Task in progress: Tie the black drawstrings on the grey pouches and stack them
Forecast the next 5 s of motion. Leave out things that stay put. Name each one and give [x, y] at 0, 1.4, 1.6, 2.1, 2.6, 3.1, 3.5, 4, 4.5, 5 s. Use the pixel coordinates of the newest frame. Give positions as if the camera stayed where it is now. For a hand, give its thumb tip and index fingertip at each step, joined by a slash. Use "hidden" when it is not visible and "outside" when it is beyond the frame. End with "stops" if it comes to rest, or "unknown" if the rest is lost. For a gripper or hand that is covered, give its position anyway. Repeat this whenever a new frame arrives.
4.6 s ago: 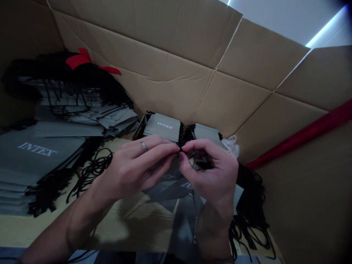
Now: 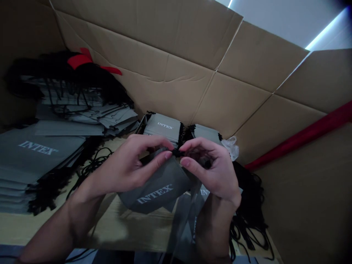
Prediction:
grey INTEX pouch with black drawstrings: [154, 188] [149, 209] [148, 220] [145, 197] [146, 198] [143, 205] [145, 220] [143, 216] [148, 220] [140, 198]
grey INTEX pouch: [184, 216] [194, 217] [201, 226] [186, 217] [184, 213] [191, 210] [203, 222] [195, 221] [208, 222] [188, 205]
left hand: [172, 155]/[175, 157] [176, 172]/[169, 183] [172, 172]/[168, 182] [172, 154]/[171, 163] [174, 156]/[174, 161] [176, 166]/[167, 179] [178, 168]/[174, 182] [179, 163]/[174, 173] [177, 167]/[181, 178] [169, 147]/[170, 156]
right hand: [176, 159]/[179, 153] [172, 182]/[179, 169] [178, 178]/[182, 167] [179, 150]/[183, 151] [168, 163]/[177, 154] [171, 173]/[178, 163] [178, 164]/[177, 162] [168, 164]/[178, 157] [181, 150]/[178, 155] [203, 144]/[201, 149]

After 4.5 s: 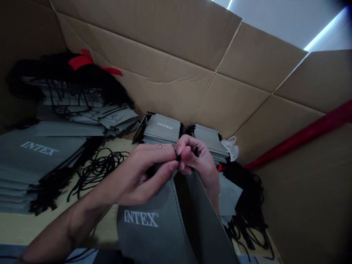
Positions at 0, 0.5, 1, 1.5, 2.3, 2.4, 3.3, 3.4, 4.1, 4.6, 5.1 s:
grey INTEX pouch with black drawstrings: [150, 219] [141, 198] [142, 185] [143, 184] [151, 189] [147, 193] [156, 196] [155, 199] [150, 198] [146, 188] [150, 176]
grey INTEX pouch: [208, 220] [188, 204] [179, 181] [180, 179] [181, 209] [178, 205] [182, 216] [181, 217] [192, 206] [184, 192] [178, 186]
left hand: [177, 167]/[181, 177] [170, 147]/[171, 156] [165, 151]/[174, 157] [165, 151]/[177, 155] [171, 153]/[172, 161] [175, 156]/[171, 162] [170, 155]/[173, 162] [168, 157]/[172, 164] [171, 151]/[174, 151] [168, 153]/[178, 157] [169, 154]/[176, 162]
right hand: [181, 150]/[179, 155] [203, 144]/[201, 149] [184, 154]/[188, 155] [179, 153]/[187, 152] [174, 154]/[179, 156] [174, 150]/[177, 160] [176, 149]/[176, 167] [176, 149]/[176, 167] [210, 145]/[194, 151] [199, 147]/[198, 150] [175, 153]/[185, 158]

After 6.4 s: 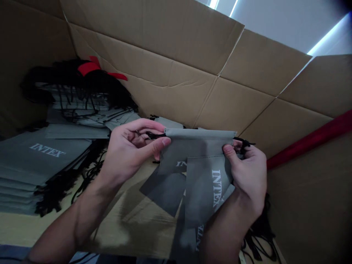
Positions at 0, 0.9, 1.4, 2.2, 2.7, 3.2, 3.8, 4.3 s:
grey INTEX pouch with black drawstrings: [193, 143] [164, 177] [167, 156] [155, 199] [155, 211] [150, 216] [148, 214] [168, 204]
grey INTEX pouch: [206, 189] [196, 203] [198, 207] [201, 214] [201, 204] [194, 200] [190, 210] [194, 215]
left hand: [173, 142]/[164, 131] [172, 132]/[165, 144] [170, 129]/[168, 137] [178, 150]/[175, 143] [186, 161]/[187, 157] [178, 158]/[185, 157] [181, 161]/[185, 158] [184, 168]/[187, 162]
right hand: [223, 144]/[227, 146] [194, 169]/[185, 176] [184, 169]/[179, 180] [211, 172]/[201, 172] [194, 161]/[197, 165] [186, 160]/[191, 164] [177, 165]/[188, 158] [185, 158]/[187, 173]

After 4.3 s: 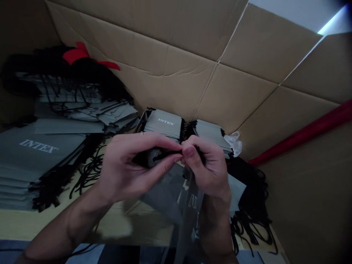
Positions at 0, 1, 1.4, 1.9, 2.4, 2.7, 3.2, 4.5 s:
grey INTEX pouch with black drawstrings: [162, 198] [128, 214] [131, 214] [134, 206] [141, 207] [146, 203] [157, 207] [167, 140]
grey INTEX pouch: [190, 209] [185, 210] [187, 193] [182, 188] [179, 198] [180, 192] [190, 204] [192, 189]
left hand: [179, 160]/[183, 153] [176, 148]/[174, 140] [179, 148]/[180, 146] [176, 146]/[174, 148] [177, 151]/[178, 150] [172, 146]/[174, 149] [171, 155]/[165, 171] [147, 130]/[144, 132]
right hand: [180, 149]/[184, 165] [204, 142]/[190, 144] [198, 145]/[197, 153] [184, 145]/[190, 151] [168, 157]/[178, 145] [175, 151]/[180, 149] [172, 159]/[177, 155] [197, 144]/[201, 150]

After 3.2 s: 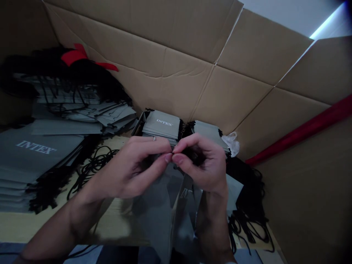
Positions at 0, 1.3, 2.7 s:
grey INTEX pouch with black drawstrings: [154, 205] [164, 141] [122, 179]
grey INTEX pouch: [186, 202] [189, 187] [168, 195]
left hand: [169, 155]/[162, 170] [145, 131]/[142, 132] [116, 165]/[112, 158]
right hand: [169, 158]/[174, 155] [194, 144]/[198, 150] [142, 175]/[144, 170]

